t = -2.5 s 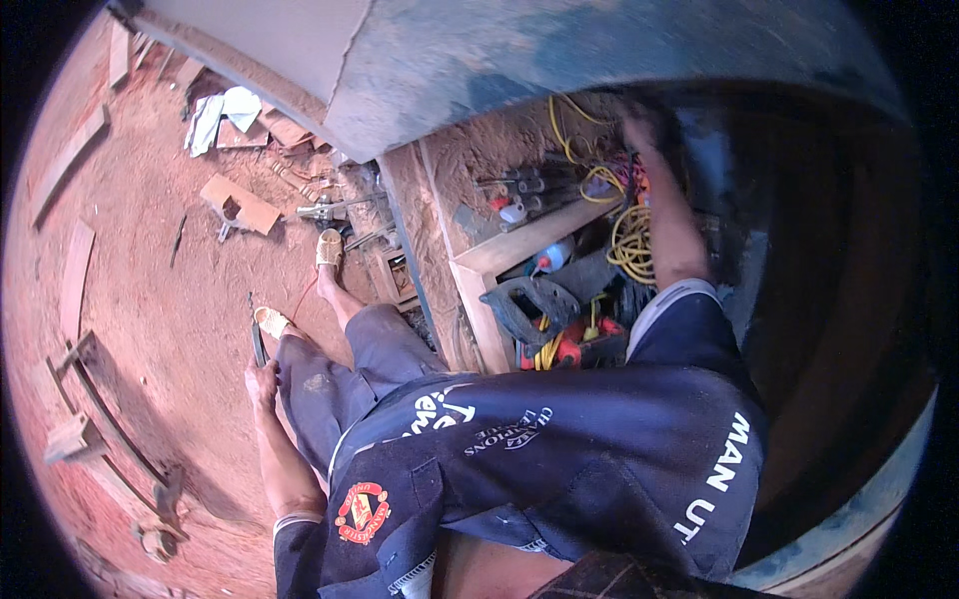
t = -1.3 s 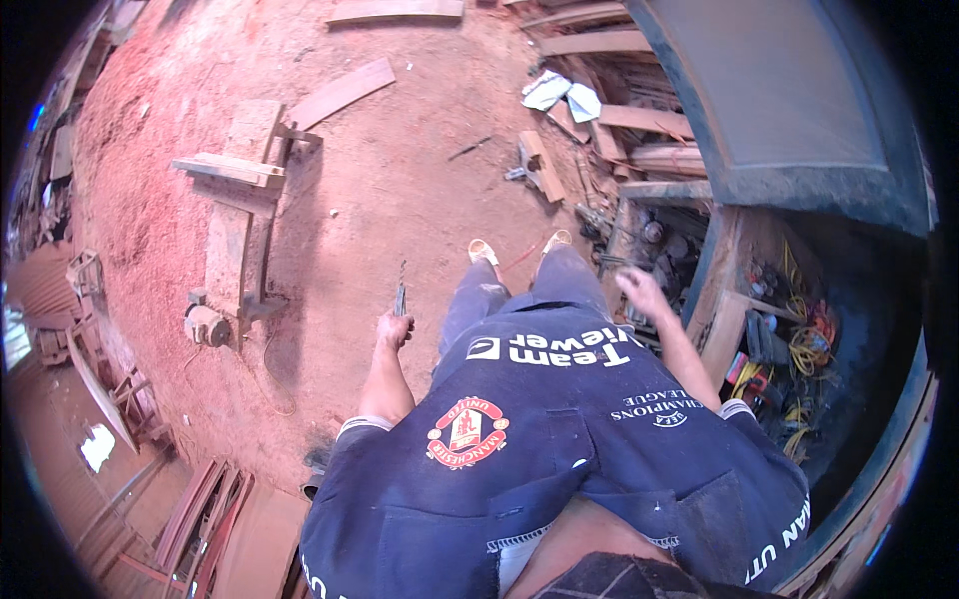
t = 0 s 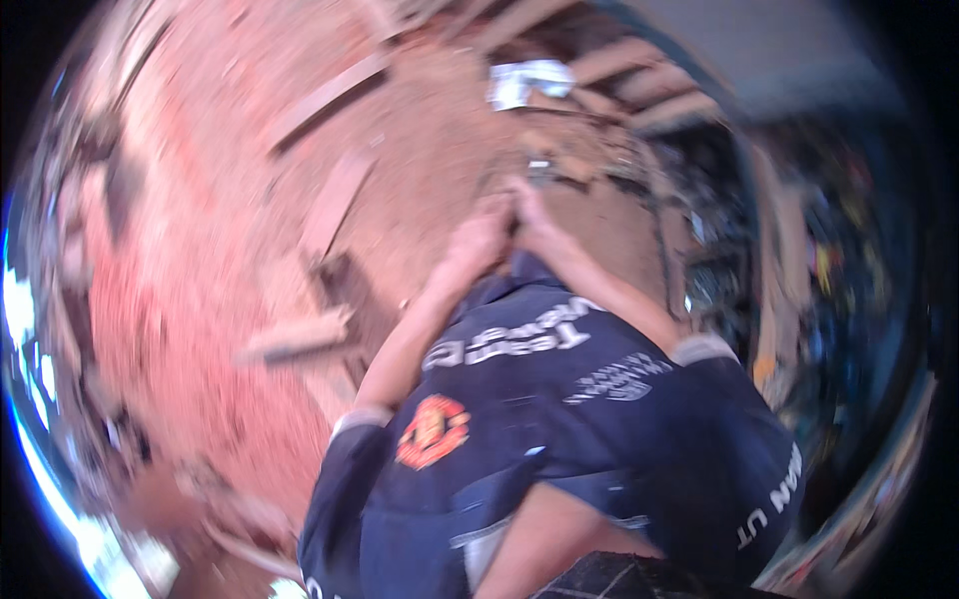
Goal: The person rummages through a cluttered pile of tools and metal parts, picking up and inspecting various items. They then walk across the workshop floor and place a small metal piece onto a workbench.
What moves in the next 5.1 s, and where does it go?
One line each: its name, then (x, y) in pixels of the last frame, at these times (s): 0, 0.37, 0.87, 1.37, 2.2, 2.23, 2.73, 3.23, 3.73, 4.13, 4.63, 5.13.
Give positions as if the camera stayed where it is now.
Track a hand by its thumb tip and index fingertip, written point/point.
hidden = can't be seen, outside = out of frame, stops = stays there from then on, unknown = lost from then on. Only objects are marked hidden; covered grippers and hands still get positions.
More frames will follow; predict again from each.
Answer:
flat reddish wooden board: (336, 202) (336, 202) (336, 202) (332, 190) (371, 118) (388, 118) (688, 221) (810, 175) (824, 143) (801, 118) (806, 113) (841, 140)
bunch of metal drill bits and chisels: hidden (503, 190) (454, 154) (439, 147) (432, 138) (435, 147) (689, 269) (827, 206) (813, 183) (827, 237) stops
left hand: (506, 230)/(504, 208) (419, 194)/(422, 192) (360, 194)/(368, 202) (335, 203)/(343, 201) (336, 143)/(342, 151) (350, 137)/(355, 145) (623, 176)/(620, 169) (709, 167)/(717, 175) (779, 153)/(783, 155) (770, 154)/(774, 143) (776, 107)/(772, 97) (820, 202)/(808, 180)
right hand: (506, 180)/(501, 191) (493, 152)/(488, 164) (452, 139)/(452, 150) (443, 125)/(441, 139) (417, 137)/(420, 150) (426, 136)/(426, 148) (676, 239)/(664, 232) (831, 186)/(817, 178) (843, 165)/(836, 164) (834, 212)/(822, 208) (820, 216)/(810, 217) (834, 216)/(826, 212)

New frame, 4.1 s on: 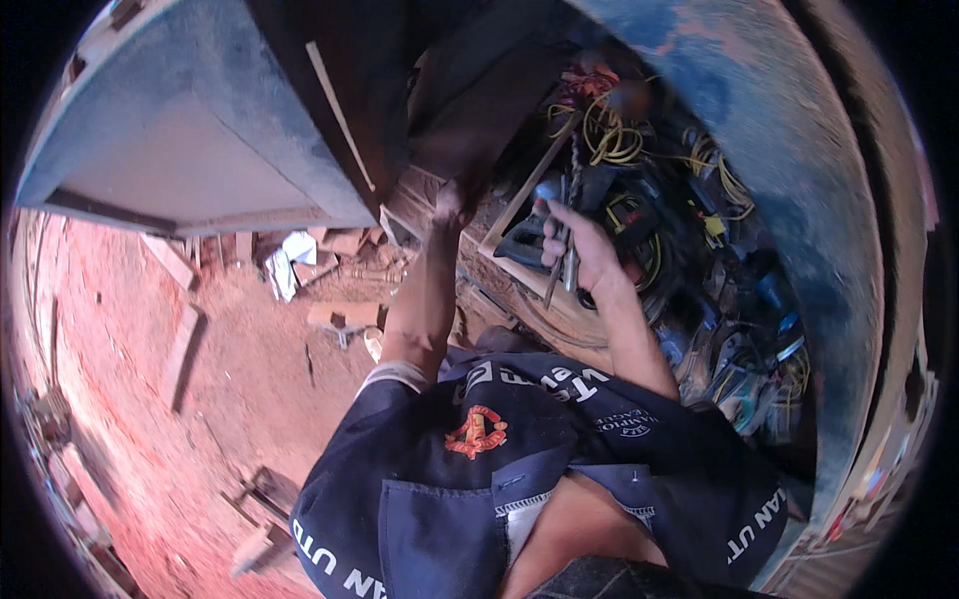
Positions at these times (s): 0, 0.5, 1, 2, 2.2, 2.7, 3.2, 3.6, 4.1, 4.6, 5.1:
flat reddish wooden board: (479, 108) (482, 95) (483, 106) (483, 106) (482, 98) (473, 90) (470, 89) (460, 89) (469, 115) (463, 114) (476, 117)
bunch of metal drill bits and chisels: (569, 240) (540, 267) (550, 254) (447, 173) (447, 151) (450, 121) (454, 121) (453, 116) (448, 117) (448, 113) (443, 123)
orange power strip with yellow cord: (592, 82) (592, 82) (592, 82) (592, 82) (592, 82) (592, 82) (592, 82) (592, 82) (592, 82) (593, 77) (611, 85)
left hand: (481, 180)/(483, 160) (443, 128)/(443, 117) (510, 222)/(493, 199) (460, 195)/(448, 195) (465, 169)/(454, 174) (469, 140)/(458, 145) (470, 137)/(458, 148) (474, 132)/(454, 140) (468, 130)/(440, 117) (469, 129)/(447, 128) (464, 125)/(437, 123)
right hand: (556, 200)/(540, 210) (524, 236)/(515, 249) (550, 213)/(536, 219) (522, 144)/(528, 128) (509, 134)/(518, 110) (465, 123)/(463, 92) (517, 137)/(518, 121) (480, 132)/(465, 110) (513, 131)/(515, 122) (512, 112)/(516, 94) (562, 121)/(573, 112)

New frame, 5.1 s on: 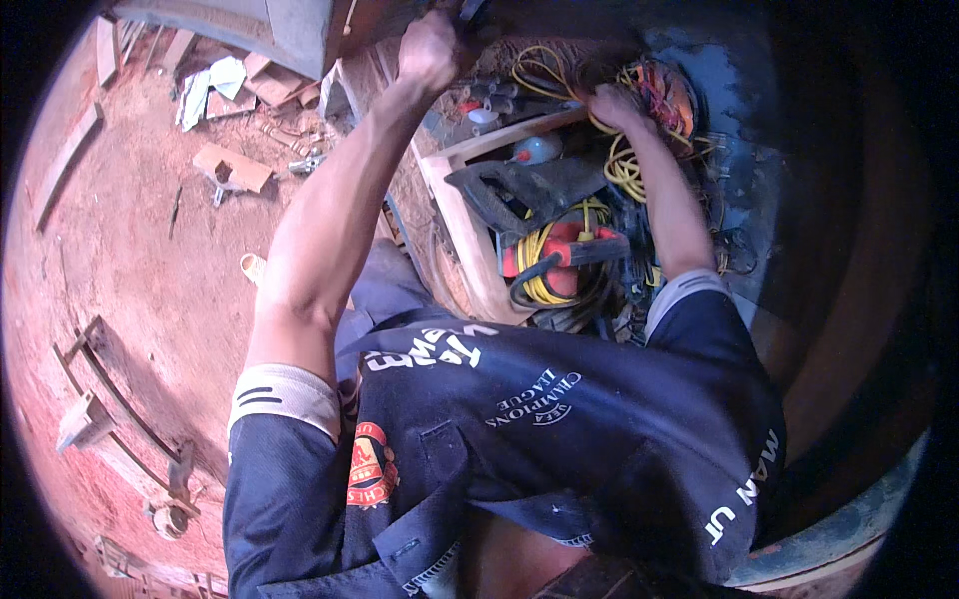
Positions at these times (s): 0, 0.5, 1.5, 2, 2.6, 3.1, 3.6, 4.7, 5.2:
flat reddish wooden board: (547, 21) (528, 29) (537, 29) (552, 32) (573, 48) (575, 31) (553, 11) (521, 25) (511, 30)
bunch of metal drill bits and chisels: (472, 10) (452, 45) (438, 40) (440, 69) (571, 93) (583, 57) (530, 21) (453, 65) (418, 103)
orange power strip with yellow cord: (664, 102) (677, 106) (670, 72) stops
left hand: (495, 26)/(464, 8) (428, 65)/(422, 69) (454, 60)/(430, 23) (471, 83)/(434, 50) (551, 117)/(529, 50) (584, 90)/(542, 59) (525, 62)/(498, 53) (435, 87)/(423, 89) (419, 125)/(395, 104)
right hand: (580, 94)/(594, 93) (612, 167)/(617, 158) (567, 34)/(559, 35) (587, 46)/(565, 32) (582, 68)/(572, 60) (548, 74)/(556, 62) (497, 67)/(504, 45) (527, 43)/(537, 39) (509, 12)/(540, 6)

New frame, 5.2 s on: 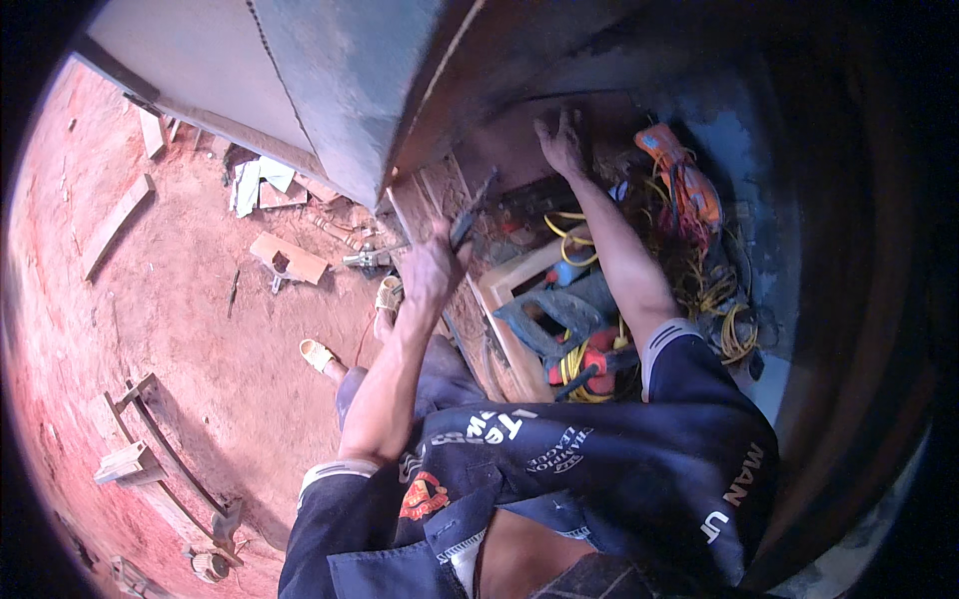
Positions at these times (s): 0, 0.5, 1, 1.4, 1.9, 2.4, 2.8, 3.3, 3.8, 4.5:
flat reddish wooden board: (539, 138) (548, 144) (540, 160) (551, 158) (557, 152) (550, 155) (550, 160) (553, 156) (551, 142) (542, 141)
bunch of metal drill bits and chisels: (465, 223) (431, 263) (411, 287) (403, 284) (404, 280) (401, 282) (396, 277) (381, 281) (380, 275) (393, 286)
left hand: (467, 245)/(444, 224) (436, 282)/(413, 259) (419, 303)/(398, 277) (417, 300)/(397, 279) (415, 298)/(397, 279) (411, 298)/(392, 280) (409, 296)/(389, 280) (394, 296)/(377, 284) (391, 292)/(375, 277) (405, 302)/(387, 283)
right hand: (536, 120)/(563, 106) (535, 105)/(560, 91) (496, 141)/(510, 118) (487, 139)/(501, 116) (445, 133)/(447, 126) (448, 149)/(447, 137) (455, 174)/(465, 154) (468, 197)/(480, 159) (475, 152)/(489, 124) (593, 139)/(584, 146)

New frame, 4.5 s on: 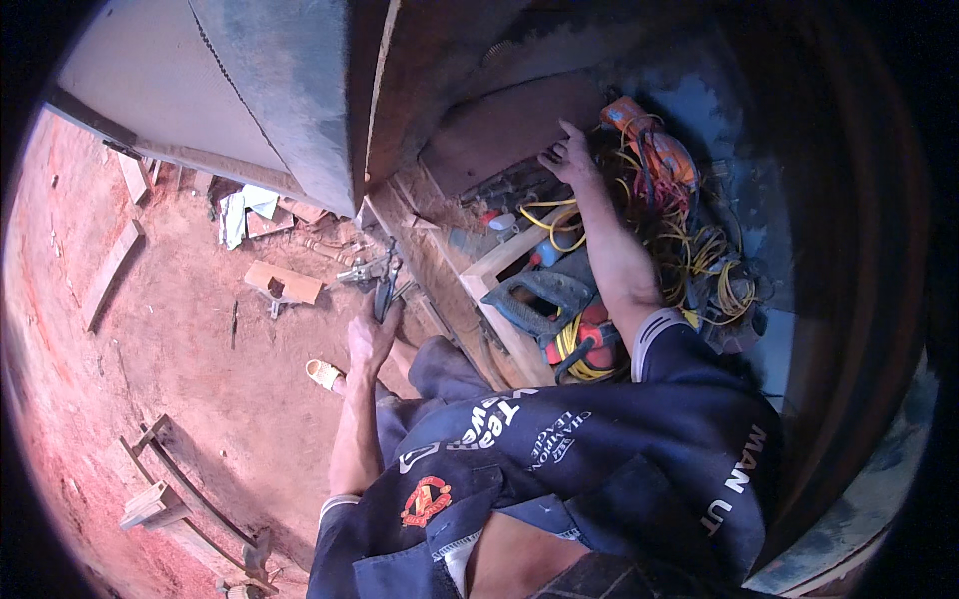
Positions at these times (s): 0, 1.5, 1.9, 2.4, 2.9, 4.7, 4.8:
bunch of metal drill bits and chisels: (385, 292) (322, 338) (324, 339) (332, 327) (334, 326) (399, 308) (404, 303)
left hand: (398, 306)/(379, 290) (338, 362)/(327, 353) (339, 360)/(330, 359) (347, 349)/(339, 354) (348, 349)/(336, 348) (363, 334)/(355, 310) (361, 335)/(354, 312)
right hand: (561, 122)/(554, 131) (516, 155)/(518, 148) (511, 194)/(503, 176) (515, 193)/(507, 173) (463, 119)/(458, 99) (402, 283)/(381, 283) (408, 272)/(390, 270)

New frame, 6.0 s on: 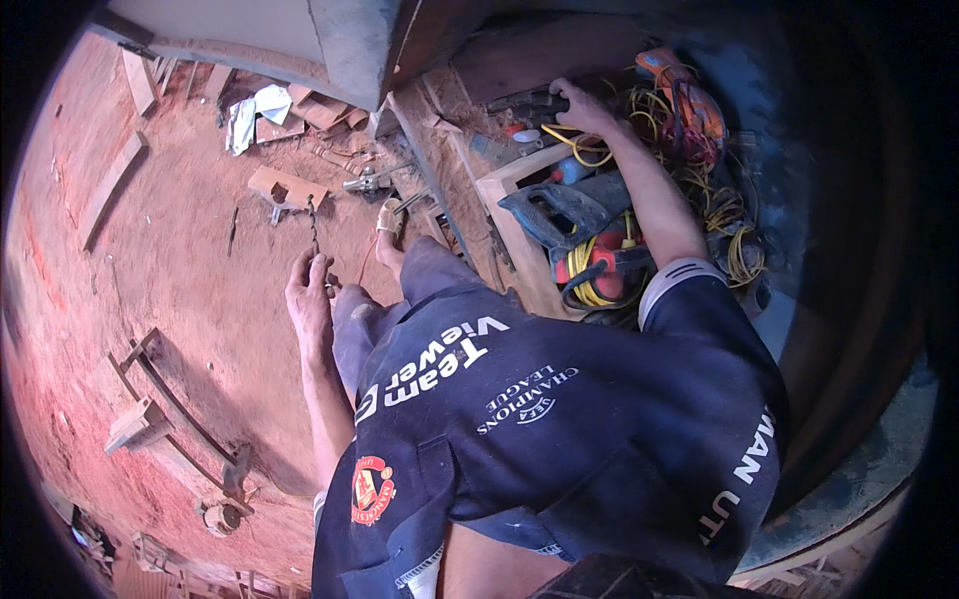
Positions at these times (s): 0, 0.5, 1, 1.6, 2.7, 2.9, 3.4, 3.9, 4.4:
long twisted auger bit: (315, 237) (299, 247) (298, 239) (296, 237) (305, 245) (296, 245) (306, 239) (472, 122) (530, 99)
hollow steel mortise chisel: hidden hidden hidden hidden (549, 119) (550, 120) (556, 123) (608, 69) (609, 97)
left hand: (320, 256)/(318, 247) (307, 272)/(304, 266) (305, 259)/(302, 253) (303, 259)/(300, 253) (311, 263)/(308, 257) (303, 265)/(301, 260) (313, 257)/(311, 252) (458, 150)/(459, 131) (535, 128)/(534, 120)
right hand: (559, 114)/(551, 93) (560, 123)/(552, 100) (548, 76)/(539, 61) (554, 72)/(553, 58) (562, 127)/(550, 123) (566, 139)/(557, 133) (546, 137)/(554, 121) (621, 35)/(594, 36) (659, 80)/(636, 67)

